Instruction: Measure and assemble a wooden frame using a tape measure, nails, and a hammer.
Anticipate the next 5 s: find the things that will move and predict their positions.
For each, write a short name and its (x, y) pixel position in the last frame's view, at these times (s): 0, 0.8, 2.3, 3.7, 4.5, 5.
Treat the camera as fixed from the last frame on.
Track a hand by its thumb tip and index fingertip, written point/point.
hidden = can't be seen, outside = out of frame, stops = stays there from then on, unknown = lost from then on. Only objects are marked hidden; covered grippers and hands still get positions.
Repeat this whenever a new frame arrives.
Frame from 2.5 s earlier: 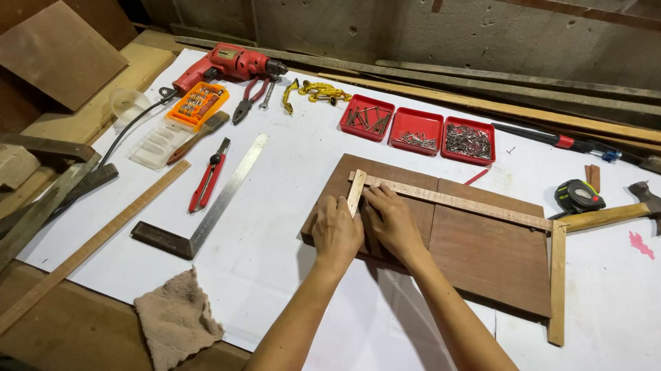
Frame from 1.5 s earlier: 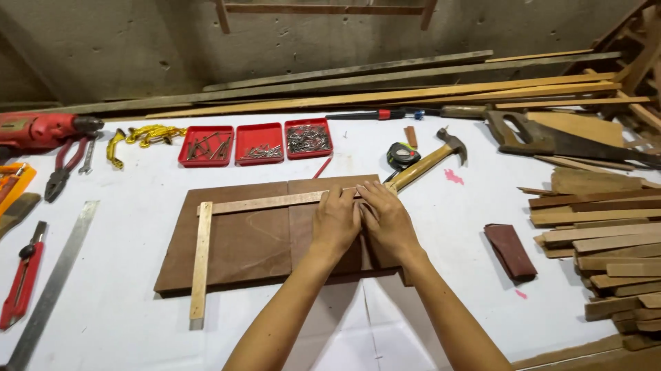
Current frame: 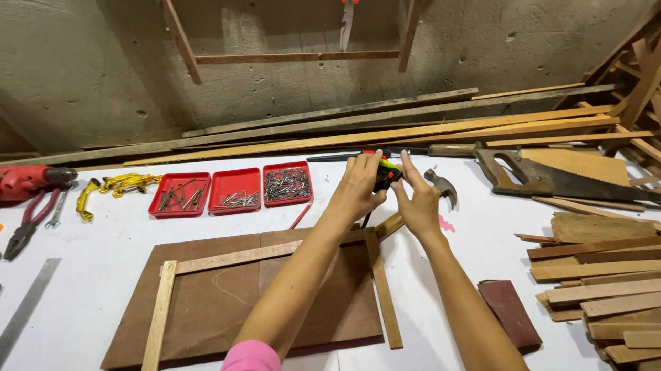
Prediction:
black and yellow tape measure: (385, 173) (251, 275) (171, 336) (141, 339) outside (128, 357)
left hand: (383, 193)/(380, 152) (259, 294)/(255, 247) (175, 369)/(124, 330) (117, 348)/(128, 328) outside/(129, 362) outside/(140, 333)
right hand: (392, 183)/(405, 151) (276, 267)/(269, 246) (201, 329)/(193, 306) (167, 352)/(160, 331) (162, 328)/(153, 326) (164, 306)/(151, 304)

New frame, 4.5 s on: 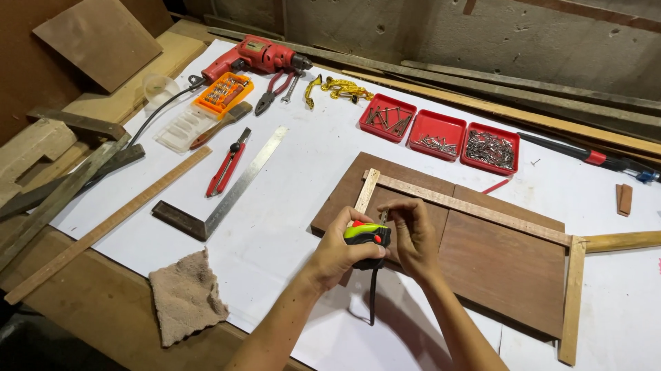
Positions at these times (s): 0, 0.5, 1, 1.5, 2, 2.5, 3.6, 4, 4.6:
black and yellow tape measure: (367, 240) (358, 220) (345, 201) (342, 195) (348, 190) (351, 187) (361, 191) (358, 199) (347, 226)
left hand: (380, 249)/(372, 224) (369, 237)/(379, 207) (358, 215)/(359, 191) (355, 207)/(356, 185) (361, 202)/(361, 184) (363, 200)/(364, 183) (369, 203)/(366, 202) (366, 210)/(363, 210) (356, 240)/(350, 230)
right hand: (394, 213)/(390, 207) (392, 196)/(386, 188) (380, 192)/(381, 167) (381, 191)/(376, 171) (379, 189)/(379, 165) (369, 191)/(376, 173) (375, 191)/(372, 175) (369, 195)/(372, 175) (358, 217)/(373, 175)

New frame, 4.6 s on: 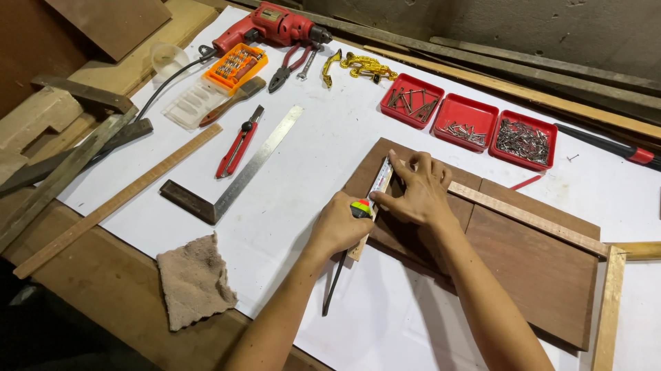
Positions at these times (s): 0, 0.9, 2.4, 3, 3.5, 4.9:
black and yellow tape measure: (360, 209) (359, 222) (342, 260) (340, 258) (342, 243) (385, 200)
left hand: (370, 226)/(364, 214) (368, 237)/(365, 226) (350, 273)/(341, 248) (348, 273)/(338, 245) (358, 248)/(344, 240) (394, 212)/(388, 190)
right hand: (373, 201)/(392, 156) (369, 212)/(371, 194) (355, 254)/(378, 188) (353, 252)/(377, 185) (368, 221)/(371, 186) (400, 205)/(401, 193)

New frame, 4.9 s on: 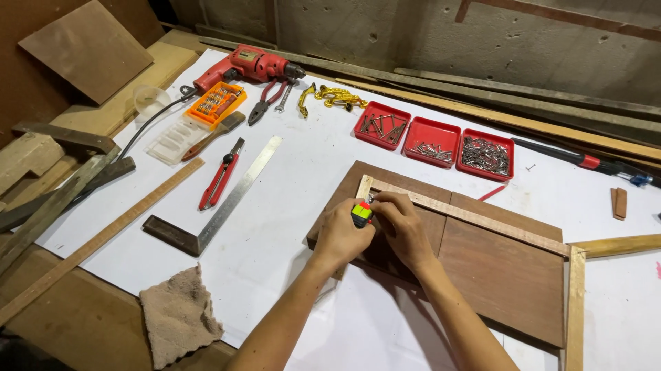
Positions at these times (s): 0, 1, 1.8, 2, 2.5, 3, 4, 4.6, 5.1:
black and yellow tape measure: (360, 214) (487, 251) outside outside outside outside outside stops
U-shaped light wooden frame: (465, 215) (465, 215) (465, 215) (465, 215) (465, 215) (465, 215) (486, 214) (487, 220) (491, 222)
dark brown wooden board: (384, 220) (384, 220) (384, 220) (384, 220) (384, 220) (384, 220) (384, 220) (400, 224) (409, 225)
dark brown wooden board: (501, 266) (501, 266) (501, 266) (501, 266) (501, 266) (501, 266) (501, 266) (528, 274) (530, 272)
left hand: (370, 225)/(363, 205) (507, 269)/(497, 244) outside outside outside outside (474, 202)/(477, 184) (483, 225)/(480, 184) (452, 281)/(473, 195)
right hand: (375, 218)/(374, 207) (516, 271)/(515, 250) outside outside outside outside (483, 221)/(493, 190) (484, 228)/(495, 197) (481, 228)/(495, 199)

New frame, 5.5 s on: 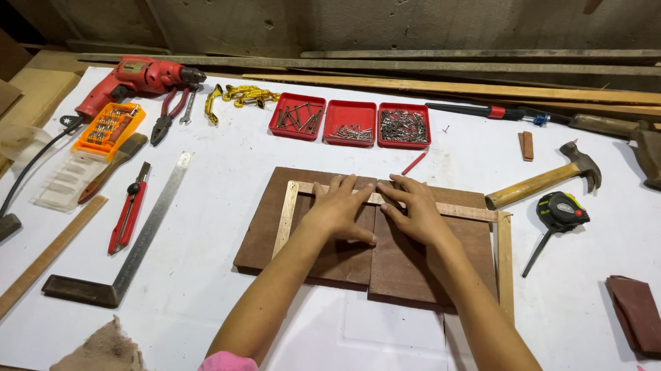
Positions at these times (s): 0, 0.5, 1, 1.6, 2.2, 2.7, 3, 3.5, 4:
left hand: (370, 247)/(372, 183) (353, 201)/(367, 187) (304, 206)/(287, 183) (298, 205)/(281, 190) (303, 199)/(283, 180) (378, 147)/(380, 141) (392, 131)/(401, 129) (393, 129)/(401, 126) (395, 130)/(402, 132)
right hand: (383, 209)/(380, 187) (388, 206)/(384, 191) (344, 204)/(342, 183) (317, 196)/(310, 180) (319, 195)/(312, 177) (397, 156)/(387, 139) (427, 142)/(417, 128) (432, 141)/(414, 131) (430, 137)/(414, 134)

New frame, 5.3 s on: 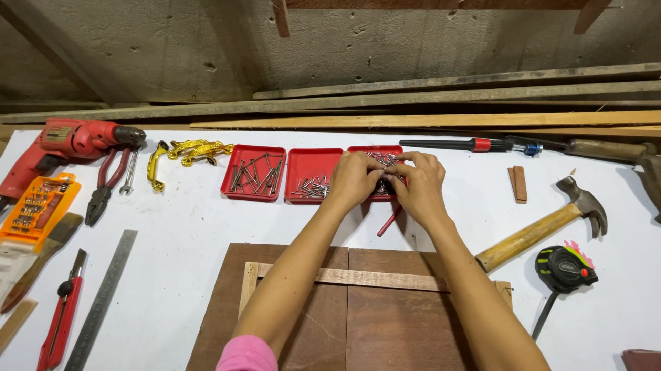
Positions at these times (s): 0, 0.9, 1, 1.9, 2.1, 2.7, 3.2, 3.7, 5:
claw hammer with wooden handle: (538, 231) (538, 231) (538, 231) (538, 231) (538, 231) (538, 231) (538, 231) (561, 221) (503, 228)
small metal nail: (383, 173) (389, 194) (389, 193) (383, 181) (382, 179) (402, 193) (498, 237) (558, 240) (517, 245)
left hand: (380, 171)/(381, 167) (382, 198)/(386, 184) (381, 195)/(384, 185) (375, 178)/(372, 175) (377, 174)/(373, 176) (401, 196)/(397, 194) (495, 241)/(485, 233) (523, 239)/(531, 227) (503, 255)/(488, 216)
right hand: (388, 178)/(389, 172) (393, 205)/(392, 184) (393, 202)/(391, 182) (393, 188)/(387, 177) (389, 184)/(387, 177) (407, 195)/(406, 191) (509, 240)/(506, 234) (562, 245)/(560, 235) (523, 252)/(519, 245)

